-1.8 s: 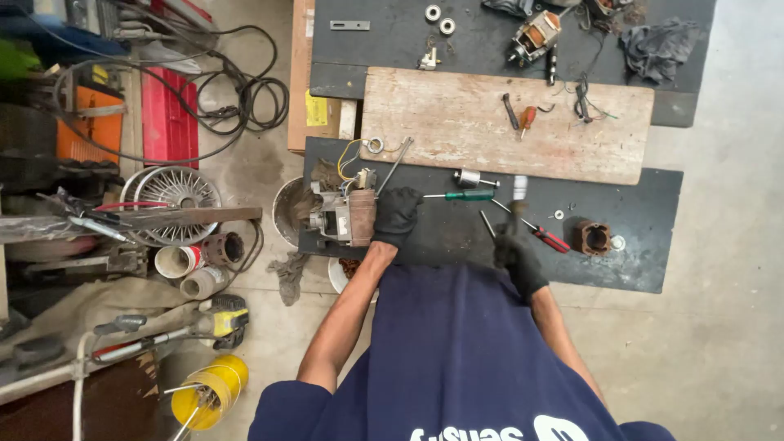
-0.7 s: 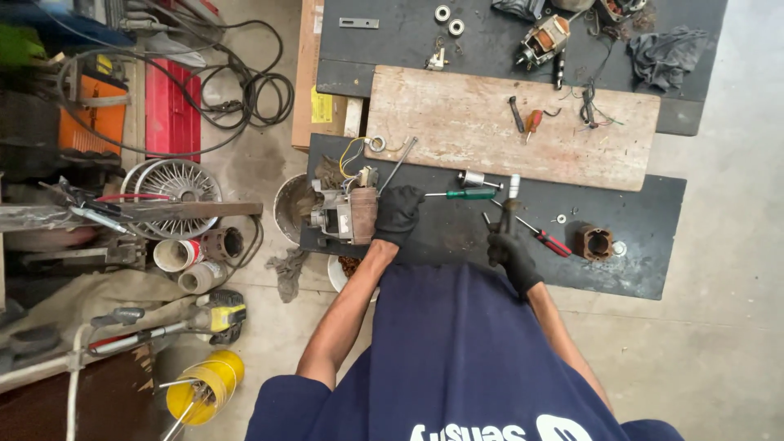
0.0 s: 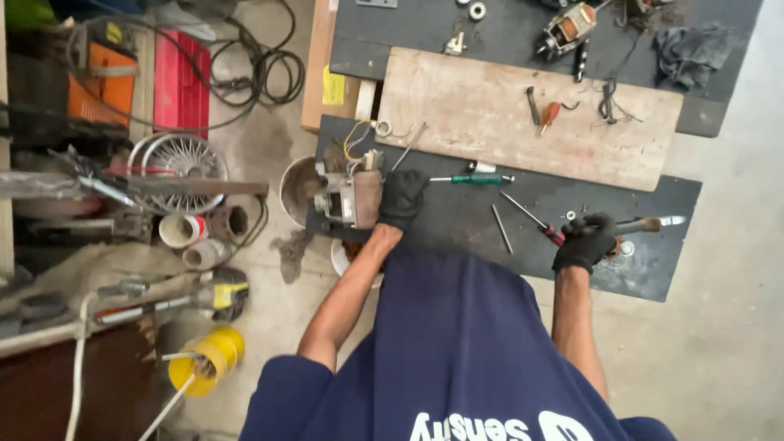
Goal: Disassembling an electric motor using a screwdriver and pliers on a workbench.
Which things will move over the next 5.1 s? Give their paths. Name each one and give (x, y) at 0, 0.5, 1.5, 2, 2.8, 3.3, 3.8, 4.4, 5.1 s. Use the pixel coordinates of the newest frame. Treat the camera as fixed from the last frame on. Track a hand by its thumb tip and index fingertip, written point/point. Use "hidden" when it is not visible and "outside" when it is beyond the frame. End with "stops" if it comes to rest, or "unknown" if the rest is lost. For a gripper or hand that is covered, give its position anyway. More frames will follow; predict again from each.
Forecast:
green-handled screwdriver: (461, 179) (460, 180) (450, 169) (450, 170) (451, 169) (445, 173) (442, 165) (441, 164) (445, 173)
dark-handled cutting pliers: (639, 225) (525, 199) (547, 185) (525, 181) (533, 180) (608, 184) (525, 184) (562, 173) (569, 170)
left hand: (425, 184)/(426, 181) (426, 184)/(429, 181) (420, 175)/(417, 164) (413, 175)/(417, 169) (416, 168)/(417, 161) (415, 176)/(413, 165) (410, 172)/(410, 167) (407, 168)/(409, 164) (415, 181)/(411, 179)
right hand: (602, 210)/(594, 223) (500, 227)/(503, 222) (519, 210)/(519, 207) (501, 214)/(499, 213) (511, 208)/(510, 204) (567, 189)/(562, 192) (497, 215)/(500, 204) (524, 206)/(521, 191) (530, 198)/(529, 187)

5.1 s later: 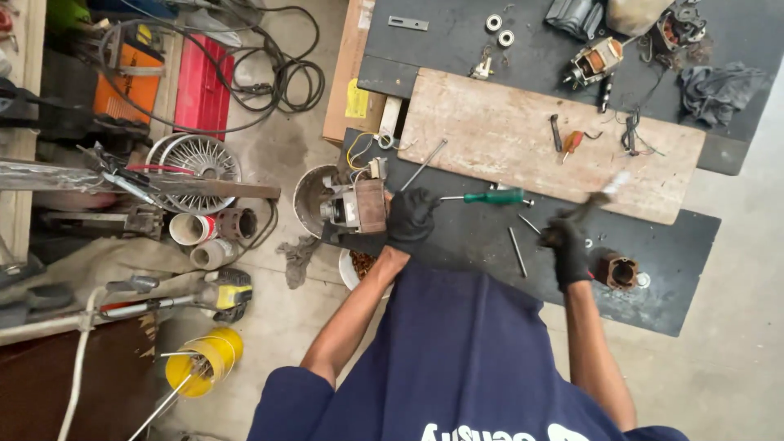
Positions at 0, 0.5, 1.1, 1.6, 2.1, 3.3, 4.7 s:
green-handled screwdriver: (473, 197) (295, 184) (385, 197) (471, 209) (502, 225) (582, 201) (582, 201)
dark-handled cutting pliers: (593, 202) (415, 184) (463, 197) (534, 223) (605, 249) (619, 216) (619, 216)
rusty electric motor: (359, 206) (361, 206) (412, 221) (485, 234) (492, 235) (483, 234) (510, 244)
left hand: (441, 201)/(437, 199) (307, 205)/(306, 211) (389, 223)/(377, 221) (473, 226)/(449, 225) (466, 253)/(475, 246) (471, 229)/(460, 204) (513, 244)/(483, 223)
right hand: (553, 227)/(551, 216) (395, 210)/(394, 221) (449, 229)/(439, 230) (519, 244)/(509, 245) (609, 267)/(624, 259) (507, 229)/(505, 227) (569, 264)/(578, 253)

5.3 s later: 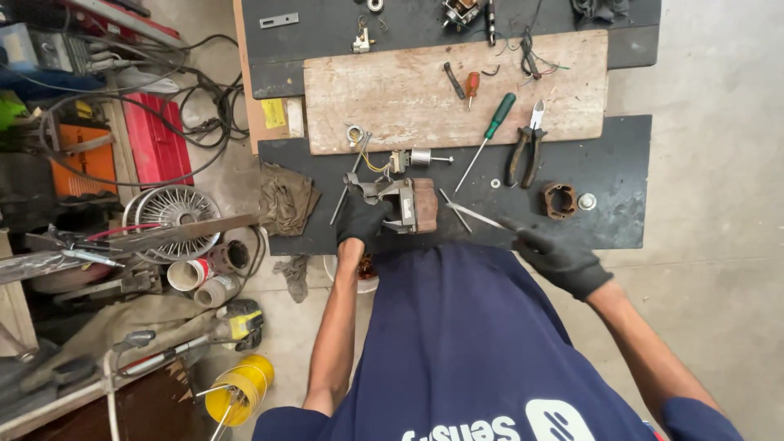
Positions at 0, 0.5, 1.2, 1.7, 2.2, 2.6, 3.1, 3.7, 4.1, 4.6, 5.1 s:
rusty electric motor: (405, 206) (403, 209) (405, 196) (403, 200) (407, 200) (410, 202) (424, 189) (427, 189) (424, 186) (415, 189) (392, 207)
long red-handled screwdriver: (496, 223) (466, 221) (470, 204) (463, 198) (465, 203) (478, 212) (486, 226) (487, 237) (486, 235) (490, 246) (414, 205)
left hand: (389, 208)/(374, 202) (389, 210)/(372, 199) (393, 190)/(363, 184) (386, 191)/(362, 187) (394, 199)/(367, 198) (413, 194)/(377, 193) (425, 161)/(388, 171) (431, 155)/(391, 170) (428, 157)/(401, 169) (412, 168)/(386, 160) (361, 176)/(356, 183)
right hand: (516, 244)/(514, 241) (471, 229)/(470, 215) (467, 213)/(470, 202) (466, 201)/(463, 194) (468, 215)/(477, 214) (482, 227)/(492, 223) (483, 241)/(487, 226) (484, 257)/(489, 231) (482, 253)/(489, 234) (491, 270)/(495, 244) (432, 222)/(435, 221)

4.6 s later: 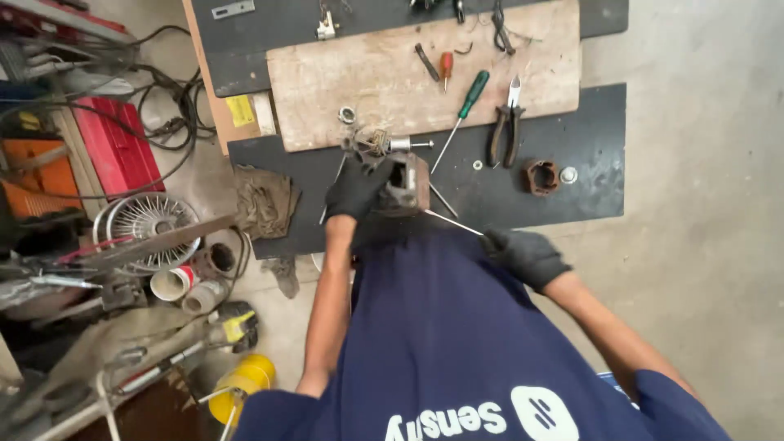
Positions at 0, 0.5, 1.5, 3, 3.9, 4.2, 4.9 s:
green-handled screwdriver: (461, 119) (461, 119) (461, 119) (461, 119) (466, 190) (451, 199) (453, 187)
rusty electric motor: (399, 181) (379, 199) (388, 195) (366, 198) (357, 199) stops
long red-handled screwdriver: (480, 234) (415, 202) (439, 188) (461, 192) stops
left hand: (394, 161)/(366, 154) (342, 172)/(337, 178) (341, 186)/(332, 175) (362, 212)/(355, 197) (347, 239)/(337, 240) (344, 223)/(344, 227) (436, 197)/(427, 175)
right hand: (483, 256)/(484, 229) (421, 216)/(423, 214) (452, 204)/(444, 185) (506, 159)/(509, 146) (490, 196)/(475, 181) (475, 202)/(459, 193) (481, 143)/(490, 128)

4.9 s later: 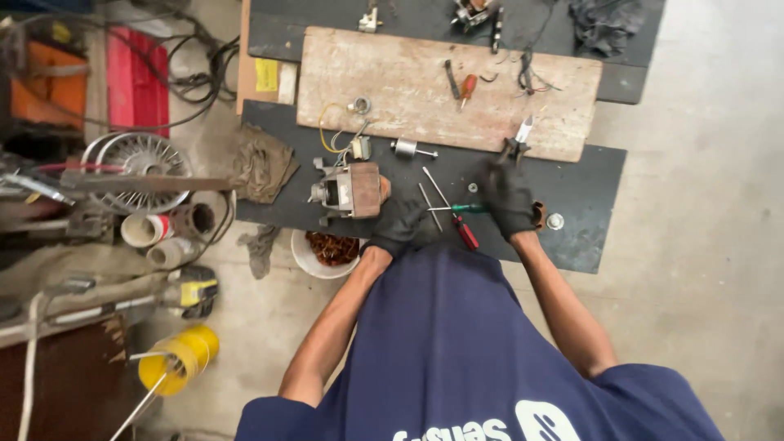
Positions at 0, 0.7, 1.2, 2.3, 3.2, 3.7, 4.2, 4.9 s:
green-handled screwdriver: (443, 208) (450, 209) (442, 210) (446, 212) (446, 233) (447, 234) (440, 224) (438, 223)
dark-handled cutting pliers: (513, 153) (548, 174) (514, 226) (518, 220) (549, 245) (526, 219) (500, 208) (520, 207)
left hand: (425, 213)/(422, 190) (415, 220)/(420, 215) (410, 220)/(413, 215) (415, 220)/(417, 214) (422, 226)/(420, 224) (445, 236)/(439, 225) (458, 234)/(475, 217) (459, 234)/(466, 215)
right hand: (478, 168)/(490, 158) (525, 186)/(532, 182) (486, 261)/(490, 235) (477, 251)/(485, 224) (505, 264)/(512, 259) (494, 228)/(493, 234) (481, 219)/(478, 221) (490, 221)/(497, 214)

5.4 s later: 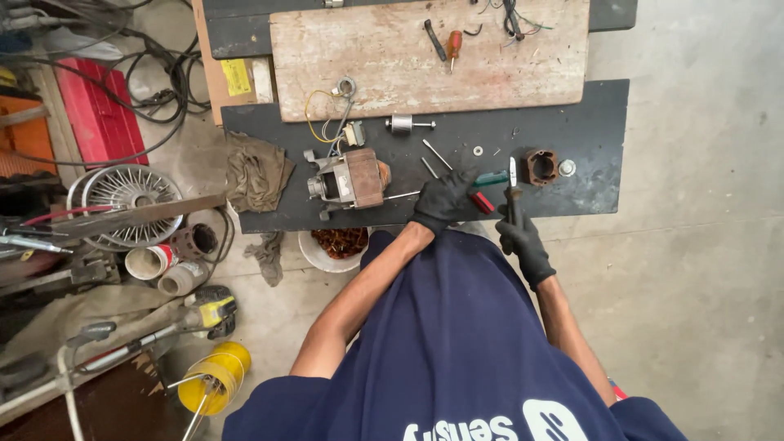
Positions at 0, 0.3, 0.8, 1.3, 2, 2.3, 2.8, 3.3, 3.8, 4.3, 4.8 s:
green-handled screwdriver: (451, 187) (449, 187) (451, 186) (446, 190) (449, 197) (446, 194) (435, 199) (435, 201) (439, 200) (431, 208) (431, 208)
dark-handled cutting pliers: (513, 196) (539, 191) (516, 193) (558, 199) (525, 206) (622, 211) (568, 203) (524, 206) (496, 222) (496, 228) (545, 233)
left hand: (472, 195)/(476, 174) (471, 193)/(475, 172) (466, 193)/(469, 174) (468, 194)/(473, 176) (474, 201)/(476, 175) (473, 202)/(476, 179) (457, 200)/(461, 179) (460, 211)/(464, 183) (465, 210)/(474, 187) (457, 215)/(461, 196) (457, 215)/(464, 193)
right hand: (497, 224)/(502, 209) (513, 216)/(516, 206) (500, 222)/(501, 215) (525, 226)/(522, 228) (503, 233)/(505, 231) (586, 216)/(586, 221) (530, 228)/(541, 213) (493, 234)/(501, 217) (546, 244)/(551, 242) (468, 257)/(476, 241) (515, 247)/(516, 242)

